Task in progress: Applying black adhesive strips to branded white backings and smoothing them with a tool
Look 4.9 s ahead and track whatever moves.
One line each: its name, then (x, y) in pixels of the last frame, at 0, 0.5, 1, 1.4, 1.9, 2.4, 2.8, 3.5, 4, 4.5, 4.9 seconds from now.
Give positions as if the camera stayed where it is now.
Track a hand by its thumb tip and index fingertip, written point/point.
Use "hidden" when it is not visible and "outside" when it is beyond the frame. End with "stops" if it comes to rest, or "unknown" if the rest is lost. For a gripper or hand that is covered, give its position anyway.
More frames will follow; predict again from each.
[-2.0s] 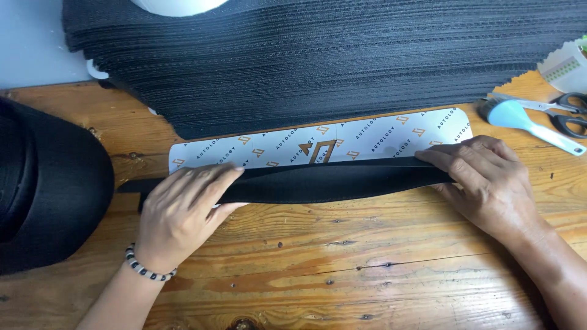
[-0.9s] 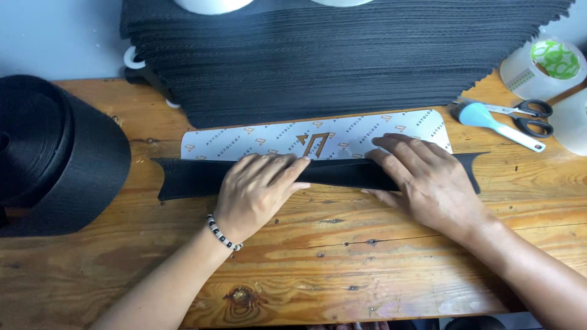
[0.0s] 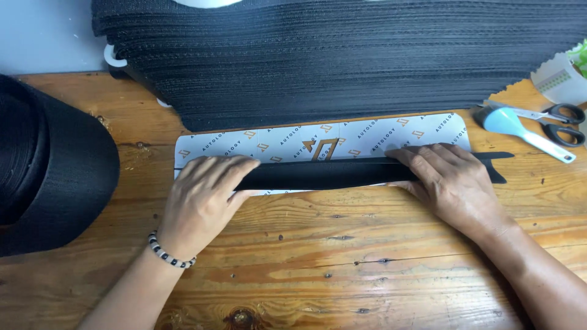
left hand: (251, 191)/(254, 160) (242, 184)/(242, 156) (239, 181)/(240, 160) (240, 179)/(241, 163) (232, 183)/(239, 154) (230, 191)/(248, 160) (242, 194)/(245, 159) (251, 187)/(246, 164) (243, 185)/(236, 158) stops
right hand: (394, 183)/(392, 149) (404, 173)/(403, 144) (405, 176)/(408, 145) (406, 173)/(416, 149) (400, 173)/(414, 160) (401, 183)/(404, 144) (414, 174)/(420, 140) (410, 174)/(430, 153) (416, 168)/(441, 157) stops

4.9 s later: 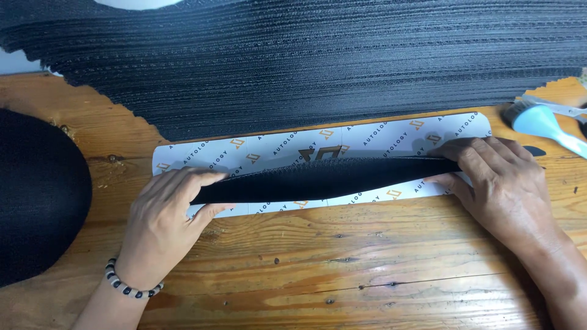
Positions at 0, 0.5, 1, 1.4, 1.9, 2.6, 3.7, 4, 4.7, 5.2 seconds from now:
black adhesive strip: (332, 179) (332, 179) (332, 175) (331, 174) (328, 167) (330, 175) stops
left hand: (232, 206)/(220, 177) (230, 205)/(220, 177) (233, 201)/(221, 172) (231, 199)/(220, 168) (221, 195)/(217, 160) (240, 226)/(226, 153) (232, 203)/(225, 173) (233, 201)/(226, 176) (227, 197)/(223, 175) (226, 196)/(220, 179)
right hand: (428, 177)/(458, 165) (425, 179)/(452, 161) (422, 172)/(454, 159) (427, 169)/(455, 152) (431, 174)/(441, 135) (418, 193)/(437, 132) (427, 167)/(428, 148) (425, 167)/(436, 159) (439, 166)/(474, 164) (439, 162)/(473, 164)

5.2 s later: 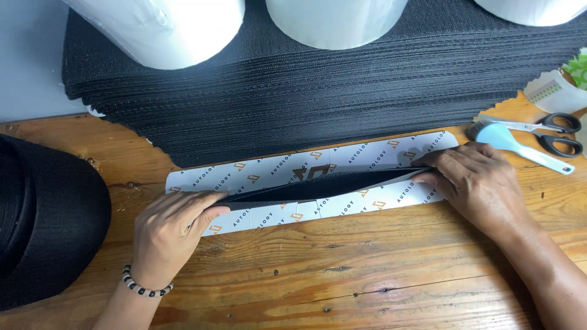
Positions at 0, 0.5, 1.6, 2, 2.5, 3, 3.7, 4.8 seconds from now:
left hand: (228, 210)/(223, 196) (227, 212)/(220, 193) (226, 211)/(221, 195) (230, 222)/(222, 186) (222, 215)/(212, 181) (224, 220)/(212, 171) (222, 213)/(209, 181) (221, 209)/(210, 194)
right hand: (414, 174)/(443, 174) (428, 187)/(425, 155) (427, 174)/(440, 163) (437, 186)/(436, 148) (448, 182)/(445, 145) (433, 205)/(432, 146) (444, 187)/(446, 161) (441, 178)/(449, 163)

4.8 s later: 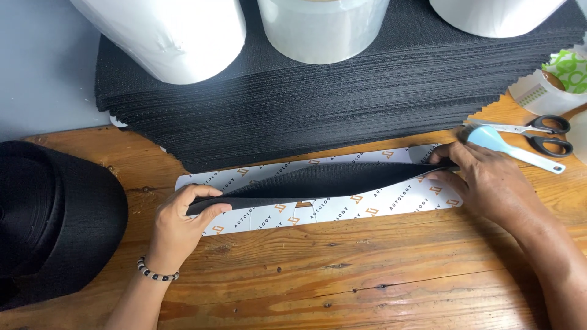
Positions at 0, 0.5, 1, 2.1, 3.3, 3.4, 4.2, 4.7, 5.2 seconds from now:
black adhesive strip: (326, 181) (324, 181) (328, 180) (323, 188) (323, 190) (323, 190) (326, 195) (320, 196) (320, 196)
left hand: (227, 208)/(217, 195) (228, 208)/(217, 187) (229, 212)/(214, 169) (223, 248)/(201, 165) (234, 241)/(227, 178) (233, 241)/(227, 178) (222, 215)/(214, 198) (224, 207)/(217, 204) (223, 207)/(217, 203)
right hand: (435, 178)/(441, 163) (436, 178)/(440, 162) (444, 196)/(437, 138) (441, 229)/(430, 138) (422, 218)/(411, 148) (423, 216)/(412, 149) (429, 195)/(434, 171) (421, 191)/(421, 181) (423, 190)/(422, 181)

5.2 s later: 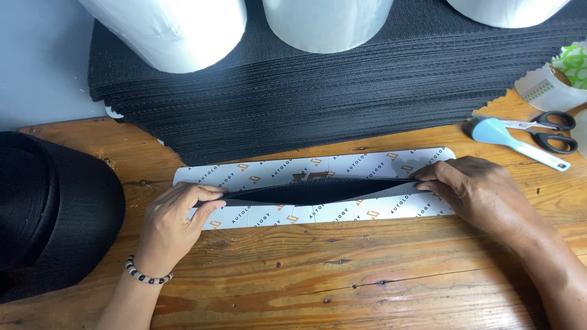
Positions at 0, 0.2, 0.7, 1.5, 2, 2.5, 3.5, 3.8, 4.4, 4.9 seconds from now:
white wrapped label roll: (509, 11) (509, 11) (509, 11) (509, 11) (509, 11) (509, 11) (509, 11) outside (577, 126) (421, 291)
left hand: (222, 202)/(216, 198) (222, 203)/(215, 198) (225, 209)/(219, 180) (232, 236)/(222, 168) (167, 186)/(162, 162) (168, 176)/(170, 169) (225, 215)/(224, 179) (224, 211)/(222, 176) stops
right hand: (425, 187)/(425, 177) (426, 186)/(425, 179) (429, 182)/(433, 157) (426, 216)/(415, 144) (461, 171)/(457, 122) (470, 145)/(474, 119) outside outside outside outside

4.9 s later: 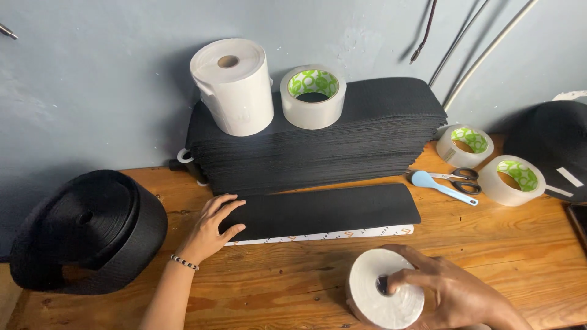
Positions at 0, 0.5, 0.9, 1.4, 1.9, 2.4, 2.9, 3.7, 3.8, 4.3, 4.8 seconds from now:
white wrapped label roll: (384, 288) (421, 296) (443, 289) stops
clear tape roll with green core: (313, 95) (313, 95) (313, 95) (313, 95) (320, 97) (293, 263) (282, 304) (277, 302) stops
white label roll with loose wrap: (233, 86) (233, 86) (233, 86) (233, 86) (233, 86) (233, 86) (233, 86) (233, 86) (233, 86) (214, 78) (183, 205)
left hand: (243, 225)/(244, 203) (239, 213)/(239, 193) (284, 171)/(277, 141) (308, 121)/(305, 100) (315, 135)/(308, 113) (281, 292)/(280, 279) outside/(263, 327) (260, 98)/(190, 50) (259, 96)/(202, 53) (227, 85)/(179, 74) (198, 244)/(144, 205)
right hand: outside/(391, 294) (435, 291)/(439, 306) (437, 189)/(436, 200) (429, 191)/(426, 191) (425, 192)/(425, 190) (424, 194)/(423, 195) (418, 198)/(416, 199) stops

